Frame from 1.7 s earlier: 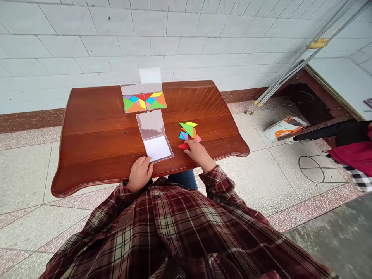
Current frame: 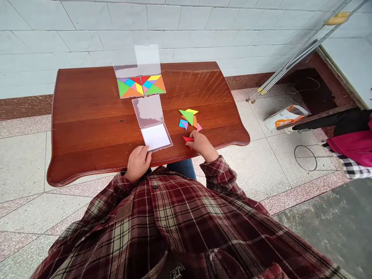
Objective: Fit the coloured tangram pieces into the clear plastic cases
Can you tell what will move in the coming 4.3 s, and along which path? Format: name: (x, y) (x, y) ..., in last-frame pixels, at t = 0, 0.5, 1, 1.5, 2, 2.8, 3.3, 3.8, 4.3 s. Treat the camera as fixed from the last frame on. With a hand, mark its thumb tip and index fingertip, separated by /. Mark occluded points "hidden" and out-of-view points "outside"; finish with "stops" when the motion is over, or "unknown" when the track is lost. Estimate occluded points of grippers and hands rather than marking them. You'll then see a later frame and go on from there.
red triangle tangram piece: (188, 139) (166, 139) (166, 138) (163, 141) (168, 144) stops
large green triangle tangram piece: (188, 116) (188, 116) (188, 116) (188, 116) (188, 116) (187, 113) (186, 113) (181, 119) (155, 134)
right hand: (187, 144)/(190, 140) (167, 135)/(169, 134) (168, 136)/(169, 138) (167, 137)/(161, 137) (170, 137)/(163, 140) (186, 119)/(190, 111) (186, 120)/(190, 111) (184, 117)/(187, 116) (158, 130)/(159, 128)

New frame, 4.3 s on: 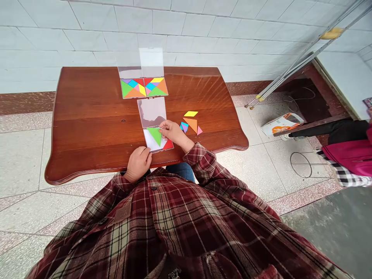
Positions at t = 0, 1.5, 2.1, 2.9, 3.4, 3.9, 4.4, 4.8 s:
large orange triangle tangram piece: (192, 124) (192, 124) (192, 124) (192, 124) (192, 122) (191, 122) (176, 121) (150, 139)
left hand: (150, 153)/(151, 152) (150, 153)/(151, 152) (150, 154)/(151, 152) (150, 153)/(151, 152) (150, 153)/(151, 152) (150, 153)/(151, 152) (150, 153)/(151, 150) (149, 152)/(147, 145)
right hand: (159, 131)/(160, 129) (158, 134)/(156, 136) (159, 135)/(155, 135) (158, 136)/(155, 137) (192, 124)/(194, 119) (190, 129)/(195, 119) (182, 120)/(182, 120) (155, 136)/(154, 135)

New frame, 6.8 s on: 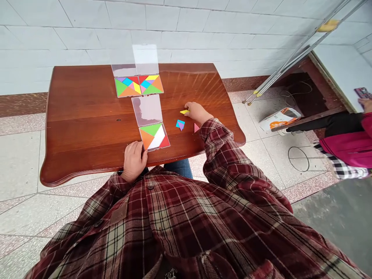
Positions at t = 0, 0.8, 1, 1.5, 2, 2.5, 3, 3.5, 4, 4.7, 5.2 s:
yellow parallelogram tangram piece: (185, 112) (162, 130) (162, 130) (162, 126) (161, 129) stops
right hand: (186, 116)/(184, 109) (163, 128)/(165, 127) (163, 128)/(165, 127) (163, 124)/(165, 124) (165, 127)/(161, 127) (165, 123)/(164, 124) (161, 133)/(162, 127) (161, 136)/(163, 127) (164, 132)/(166, 124) (184, 125)/(183, 123) (179, 128)/(178, 119)

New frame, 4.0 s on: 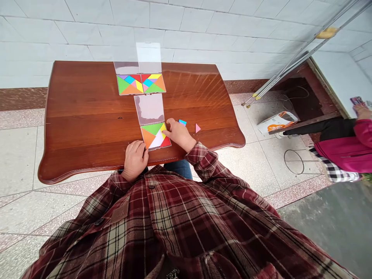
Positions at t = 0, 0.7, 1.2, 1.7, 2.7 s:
blue square tangram piece: (183, 122) (183, 122) (181, 123) (171, 130) (154, 141)
small purple triangle tangram piece: (184, 125) (184, 125) (188, 126) (192, 126) (192, 126)
right hand: (165, 131)/(167, 123) (185, 125)/(184, 123) (180, 128)/(180, 119) (169, 133)/(169, 123) (156, 143)/(155, 133)

